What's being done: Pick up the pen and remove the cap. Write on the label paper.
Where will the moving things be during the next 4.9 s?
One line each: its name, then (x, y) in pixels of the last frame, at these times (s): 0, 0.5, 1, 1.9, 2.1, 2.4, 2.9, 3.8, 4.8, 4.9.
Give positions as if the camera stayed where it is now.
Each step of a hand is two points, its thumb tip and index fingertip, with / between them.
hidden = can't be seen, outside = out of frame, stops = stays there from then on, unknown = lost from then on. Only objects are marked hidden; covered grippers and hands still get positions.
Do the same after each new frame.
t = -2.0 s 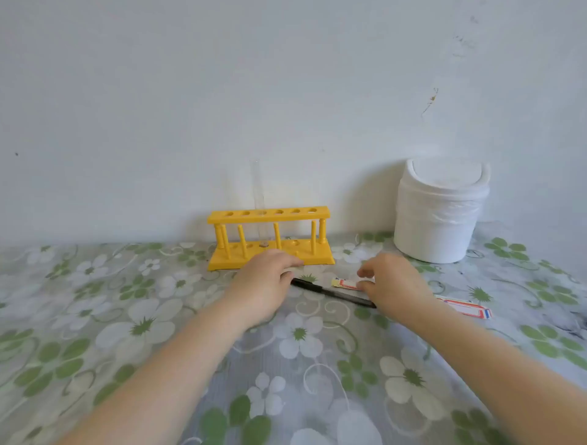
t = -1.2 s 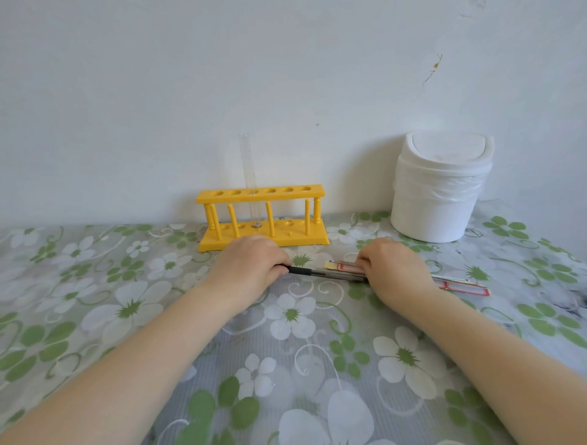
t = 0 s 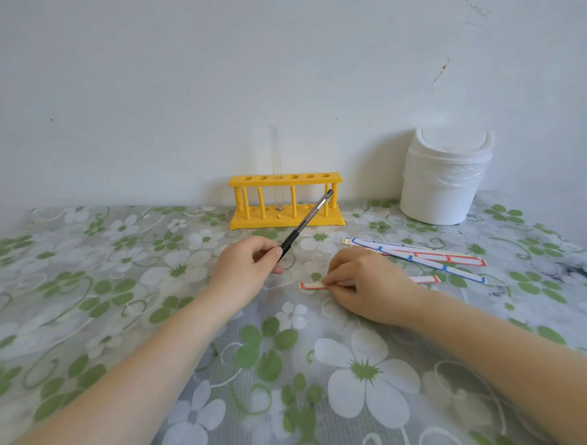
black and clear pen: (302, 226) (331, 241) (337, 238) (365, 237) (360, 244) (360, 245) (357, 248) (360, 246) stops
black pen cap: (282, 251) (303, 260) (305, 258) (303, 301) (302, 301) (294, 300) stops
strip of red-bordered labels: (408, 280) (405, 278) (405, 278) (398, 265) (389, 264) (384, 263) stops
left hand: (277, 248)/(284, 250) (308, 262)/(301, 277) (312, 257)/(294, 283) (315, 299)/(320, 290) (315, 298)/(322, 287) (306, 298)/(317, 285) (305, 302)/(306, 305) (306, 297)/(317, 285) stops
right hand: (330, 282)/(319, 282) (306, 240)/(305, 257) (311, 238)/(307, 254) (324, 244)/(334, 250) (323, 254)/(337, 263) (327, 259)/(338, 267) (326, 264)/(337, 269) (331, 262)/(342, 267) stops

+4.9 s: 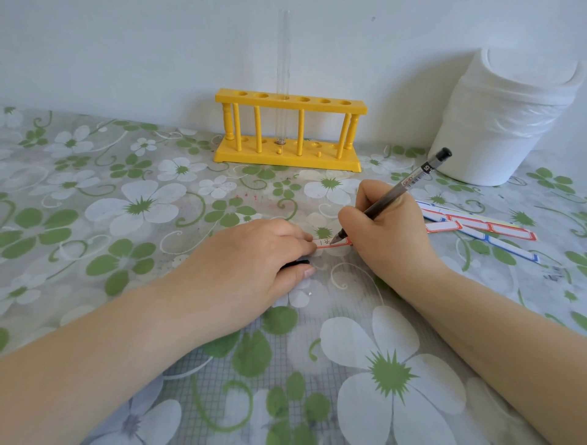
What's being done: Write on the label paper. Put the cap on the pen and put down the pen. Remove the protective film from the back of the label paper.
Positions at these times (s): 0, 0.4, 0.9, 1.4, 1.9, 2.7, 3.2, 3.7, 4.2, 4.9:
black and clear pen: (392, 195) (404, 191) (397, 193) (378, 202) (358, 209) (306, 191) (301, 215) (307, 213) stops
black pen cap: (297, 262) (295, 259) (279, 226) (283, 224) (285, 225) (270, 215) (272, 230) (277, 234) stops
strip of red-bordered labels: (429, 228) (438, 227) (334, 234) (334, 234) (334, 234) (353, 234) (377, 230) (377, 232) hidden hidden
small red-bordered white label: (331, 242) (330, 241) (322, 235) (322, 235) (322, 235) (325, 235) (324, 228) (315, 238) (309, 230) (307, 228)
left hand: (314, 262)/(325, 245) (315, 259)/(326, 242) (303, 223)/(311, 194) (293, 229)/(307, 190) (304, 230)/(310, 216) (283, 213)/(278, 223) (293, 230)/(283, 218) (305, 227)/(305, 228) (303, 222)/(302, 232) (296, 221)/(297, 230)
right hand: (349, 214)/(369, 220) (358, 206)/(370, 215) (340, 177)/(337, 191) (332, 182)/(346, 211) (329, 181)/(361, 212) (344, 232)/(350, 223) (345, 234)/(351, 231) (328, 232)/(324, 237) (333, 215)/(332, 221) (326, 222)/(322, 229)

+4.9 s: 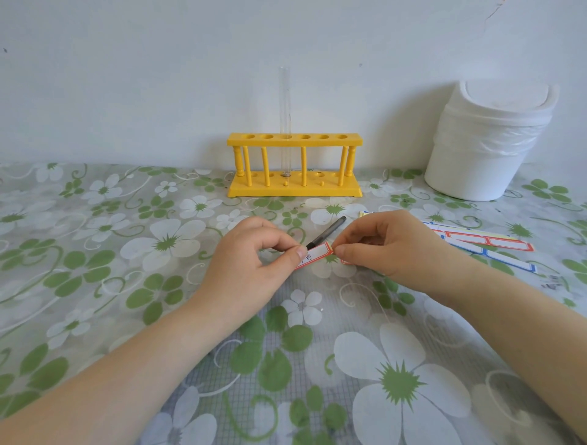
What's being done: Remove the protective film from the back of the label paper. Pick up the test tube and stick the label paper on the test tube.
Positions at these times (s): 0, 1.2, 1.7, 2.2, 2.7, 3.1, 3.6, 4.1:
small red-bordered white label: (315, 254) (316, 252) (315, 251) (299, 233) (296, 229) (295, 227) (287, 216) (262, 127)
yellow label backing film: hidden (319, 266) (318, 264) (335, 232) (344, 246) (344, 257) stops
left hand: (305, 249)/(307, 257) (316, 249)/(320, 255) (311, 247)/(313, 253) (284, 230)/(289, 238) (274, 225)/(280, 233) (274, 224)/(280, 232) (265, 215)/(272, 220) (240, 122)/(247, 131)
right hand: (332, 248)/(329, 254) (314, 252)/(313, 262) (317, 249)/(314, 258) (354, 226)/(350, 240) (365, 235)/(371, 255) (360, 234)/(364, 239) (353, 218)/(351, 225) (305, 132)/(308, 133)

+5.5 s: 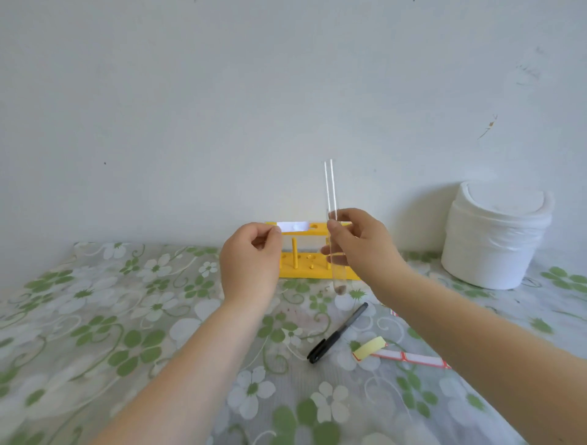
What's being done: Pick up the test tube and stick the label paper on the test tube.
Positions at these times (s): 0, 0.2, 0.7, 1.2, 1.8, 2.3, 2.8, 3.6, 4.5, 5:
small red-bordered white label: (293, 227) (304, 249) (313, 272) (315, 277) (319, 276) (323, 277) (330, 274) (326, 276) (323, 281) (315, 283)
clear glass test tube: (334, 227) (341, 263) (333, 298) (332, 301) (335, 302) (338, 302) (337, 309) (336, 309) (329, 311) (329, 311)
left hand: (273, 226)/(280, 231) (282, 249)/(288, 252) (294, 275)/(301, 280) (300, 279)/(308, 284) (309, 278)/(319, 285) (313, 278)/(326, 285) (313, 286)/(324, 280) (324, 287)/(329, 282) (320, 280)/(327, 287) (317, 279)/(321, 283)
right hand: (330, 220)/(326, 218) (335, 253)/(329, 250) (324, 301)/(326, 280) (323, 304)/(324, 281) (330, 304)/(321, 285) (336, 303)/(322, 287) (336, 302)/(322, 291) (334, 301)/(324, 294) (324, 309)/(323, 294) (318, 317)/(318, 293)

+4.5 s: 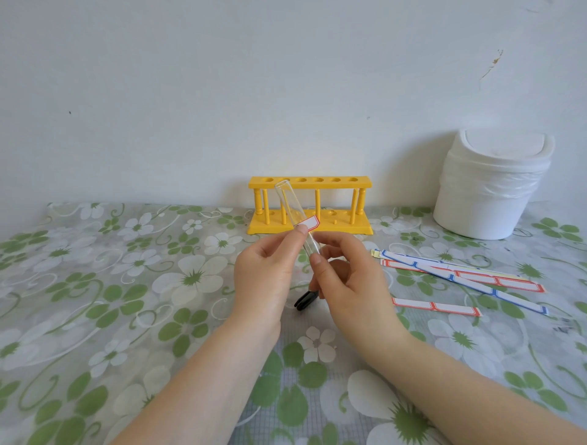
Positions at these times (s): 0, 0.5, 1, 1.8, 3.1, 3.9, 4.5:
clear glass test tube: (316, 254) (316, 256) (329, 248) (329, 253) (330, 256) (326, 259) (326, 260)
left hand: (307, 222)/(314, 230) (303, 222)/(308, 228) (300, 221)/(305, 225) (309, 222)/(310, 224) (296, 227)/(308, 229) (302, 228)/(310, 228) (304, 228)/(312, 236)
right hand: (311, 253)/(310, 235) (305, 262)/(305, 237) (316, 257)/(321, 233) (316, 261)/(319, 234) (319, 262)/(320, 235) (316, 265)/(315, 239) (317, 265)/(316, 239)

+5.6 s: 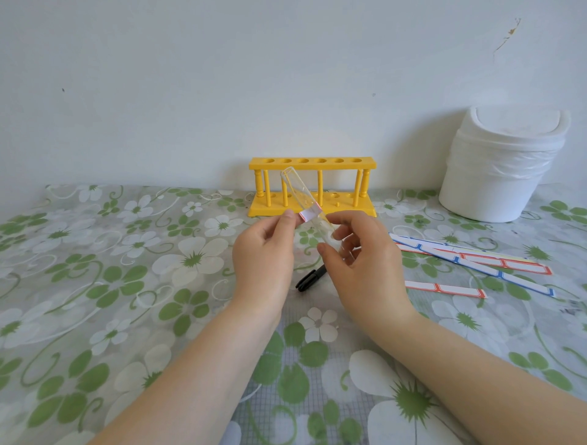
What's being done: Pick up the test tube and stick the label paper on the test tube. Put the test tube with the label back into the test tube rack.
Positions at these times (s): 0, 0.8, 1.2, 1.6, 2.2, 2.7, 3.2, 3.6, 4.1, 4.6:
small red-bordered white label: (309, 213) (315, 207) (315, 205) (300, 211) (304, 209) (316, 200) (326, 196) (335, 182) (352, 139) (344, 88)
clear glass test tube: (330, 238) (333, 236) (332, 236) (320, 241) (323, 236) (331, 229) (339, 225) (342, 211) (353, 164) (339, 105)
left hand: (291, 207)/(311, 220) (316, 212)/(341, 203) (320, 212)/(336, 201) (299, 202)/(305, 214) (290, 202)/(308, 207) (303, 205)/(314, 196) (286, 208)/(297, 202) (289, 209)/(299, 203) (304, 180)/(308, 172) (303, 161)/(300, 145)
right hand: (321, 244)/(323, 218) (328, 248)/(320, 215) (333, 249)/(318, 213) (321, 253)/(305, 217) (321, 245)/(313, 214) (322, 235)/(326, 206) (342, 221)/(336, 201) (340, 211)/(337, 196) (351, 163)/(350, 154) (338, 109)/(342, 103)

